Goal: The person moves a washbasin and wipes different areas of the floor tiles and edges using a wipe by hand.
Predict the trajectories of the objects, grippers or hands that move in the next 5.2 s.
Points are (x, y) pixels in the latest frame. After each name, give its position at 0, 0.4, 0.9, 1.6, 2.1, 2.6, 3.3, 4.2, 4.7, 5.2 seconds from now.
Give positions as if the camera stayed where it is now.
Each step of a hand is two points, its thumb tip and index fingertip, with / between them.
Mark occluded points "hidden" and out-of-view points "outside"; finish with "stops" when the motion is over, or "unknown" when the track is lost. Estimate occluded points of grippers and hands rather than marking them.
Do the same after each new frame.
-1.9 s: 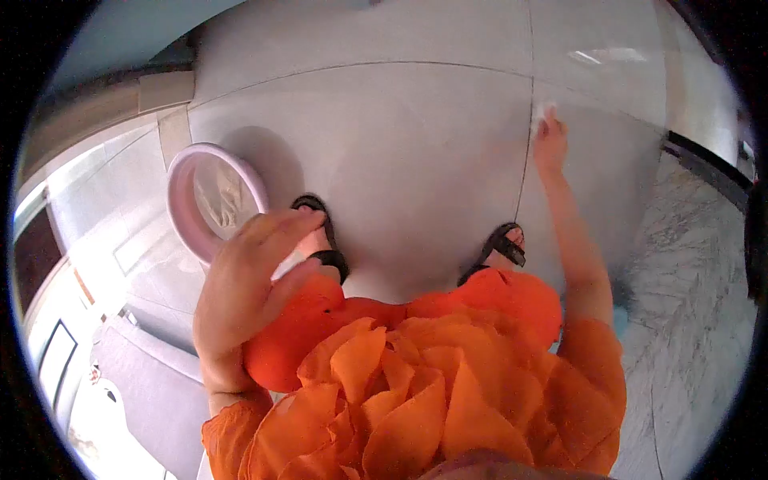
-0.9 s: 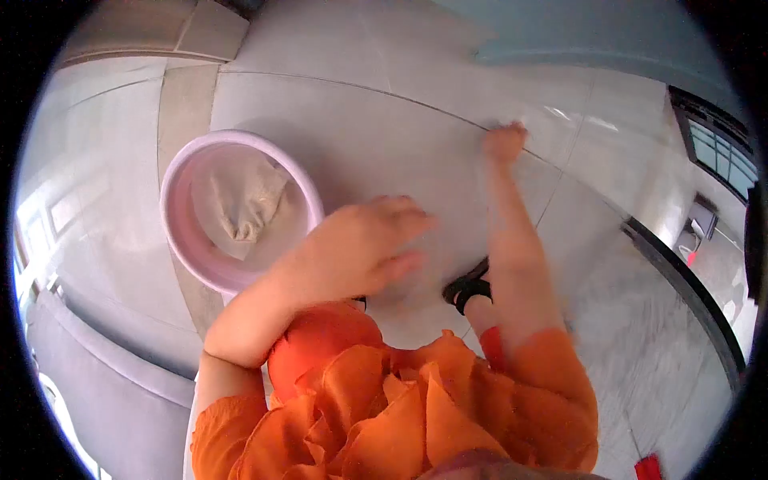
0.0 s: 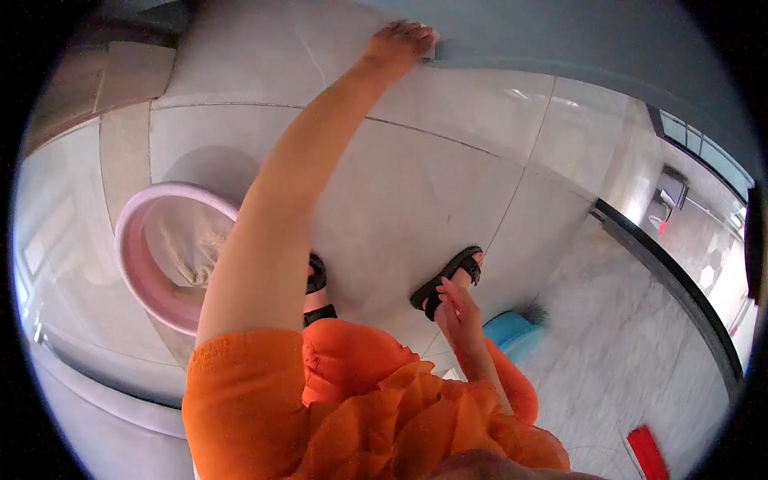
white wipe: (428, 42) (420, 38) (445, 87) (390, 43) (367, 99) (349, 95) hidden hidden hidden hidden
left hand: (414, 48)/(428, 39) (410, 66)/(426, 47) (438, 113)/(449, 89) (390, 72)/(385, 46) (376, 107)/(366, 76) (353, 104)/(343, 76) (326, 64)/(311, 45) outside outside outside
right hand: (445, 299)/(443, 282) (448, 295)/(447, 278) (431, 295)/(431, 277) (439, 289)/(438, 273) (432, 286)/(428, 271) (425, 291)/(418, 273) (412, 298)/(407, 280) (451, 291)/(444, 277) (458, 291)/(452, 282) (454, 288)/(449, 275)

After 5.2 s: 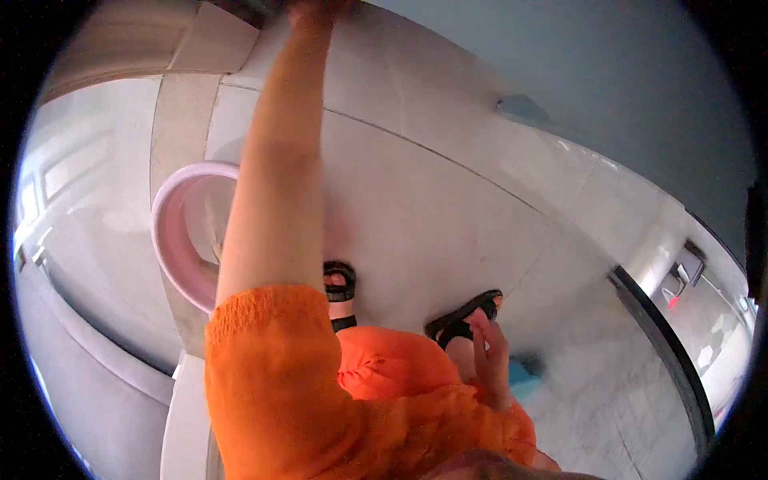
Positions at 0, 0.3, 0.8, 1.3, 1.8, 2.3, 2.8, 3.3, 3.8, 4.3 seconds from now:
white wipe: hidden (450, 71) (428, 89) (265, 27) (265, 28) (278, 30) (296, 2) (276, 31) (257, 64) (264, 46)
left hand: (363, 2)/outside (457, 102)/(441, 60) (286, 253)/(286, 227) (256, 344)/(252, 328) (259, 343)/(256, 328) (267, 330)/(267, 315) (269, 336)/(266, 321) (268, 330)/(268, 316) (267, 333)/(266, 318) (270, 337)/(269, 323)
right hand: (479, 328)/(476, 315) (466, 283)/(464, 266) (422, 111)/(419, 90) (268, 33)/(266, 26) (272, 37)/(270, 30) (286, 39)/(288, 39) (285, 23)/(304, 2) (277, 32)/(284, 31) (258, 60)/(270, 56) (253, 66)/(262, 63)

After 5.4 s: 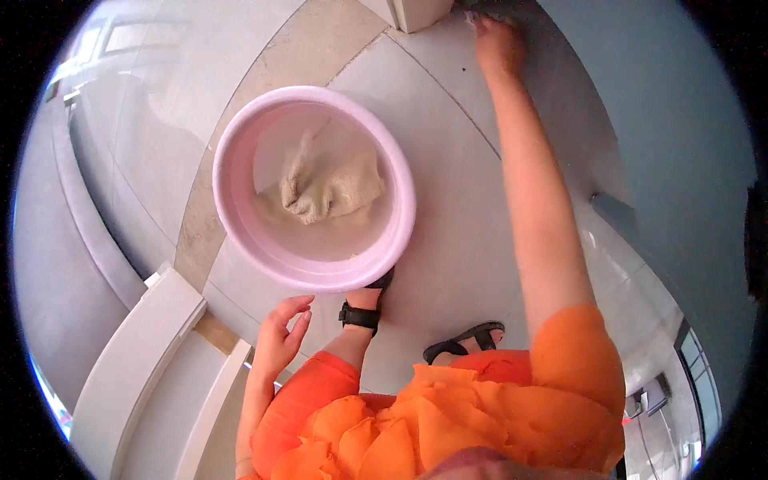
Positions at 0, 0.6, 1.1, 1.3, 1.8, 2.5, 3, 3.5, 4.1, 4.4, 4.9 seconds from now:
white wipe: (474, 19) (442, 97) (474, 158) (583, 109) (520, 165) (563, 119) (580, 163) (564, 187) (497, 196) (475, 226) (484, 237)
left hand: (307, 315)/(311, 298) (318, 317)/(323, 301) (320, 323)/(325, 307) (323, 330)/(329, 315) (333, 336)/(338, 321) (346, 323)/(351, 308) (350, 325)/(354, 310) (352, 323)/(356, 310) (343, 322)/(348, 308) (320, 322)/(322, 306) (241, 228)/(218, 212)
right hand: (464, 27)/(466, 26) (450, 102)/(453, 97) (503, 153)/(503, 139) (567, 125)/(567, 109) (532, 187)/(535, 167) (578, 123)/(585, 113) (562, 166)/(590, 172) (554, 193)/(580, 187) (515, 195)/(510, 174) (490, 231)/(486, 214) (493, 240)/(478, 218)

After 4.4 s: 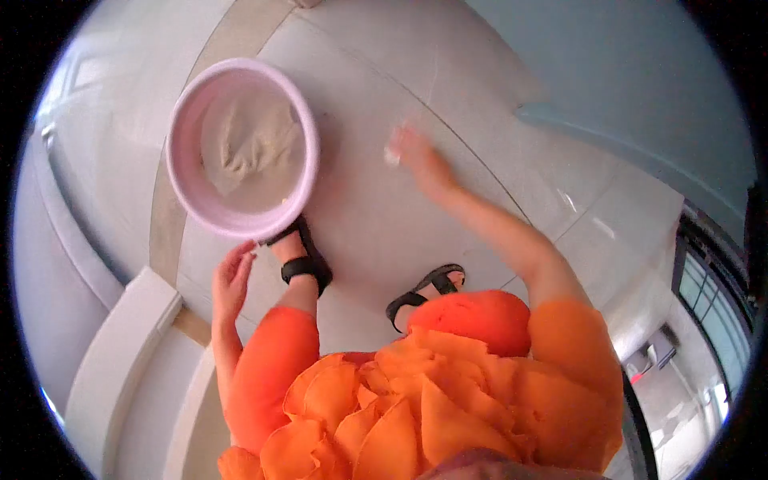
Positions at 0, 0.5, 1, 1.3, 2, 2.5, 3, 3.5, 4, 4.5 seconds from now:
pink plastic washbasin: (242, 149) (248, 146) (240, 147) (203, 161) (187, 156) (179, 164) stops
white wipe: (394, 152) (385, 144) (307, 168) (248, 198) (452, 235) (449, 153) (468, 127) (374, 96) (318, 69) (269, 57)
left hand: (247, 257)/(251, 244) (184, 187)/(169, 180) (164, 157)/(161, 153) (143, 154)/(140, 148) (129, 146)/(123, 133) (162, 288)/(158, 258) (174, 270)/(179, 243) (157, 283)/(160, 260) (145, 298)/(146, 279) (147, 296)/(151, 277)
right hand: (410, 155)/(402, 139) (391, 142)/(376, 129) (295, 166)/(297, 153) (237, 198)/(241, 183) (453, 241)/(459, 234) (456, 173)/(461, 169) (461, 134)/(466, 137) (387, 105)/(393, 99) (340, 66)/(332, 51) (278, 56)/(267, 55)

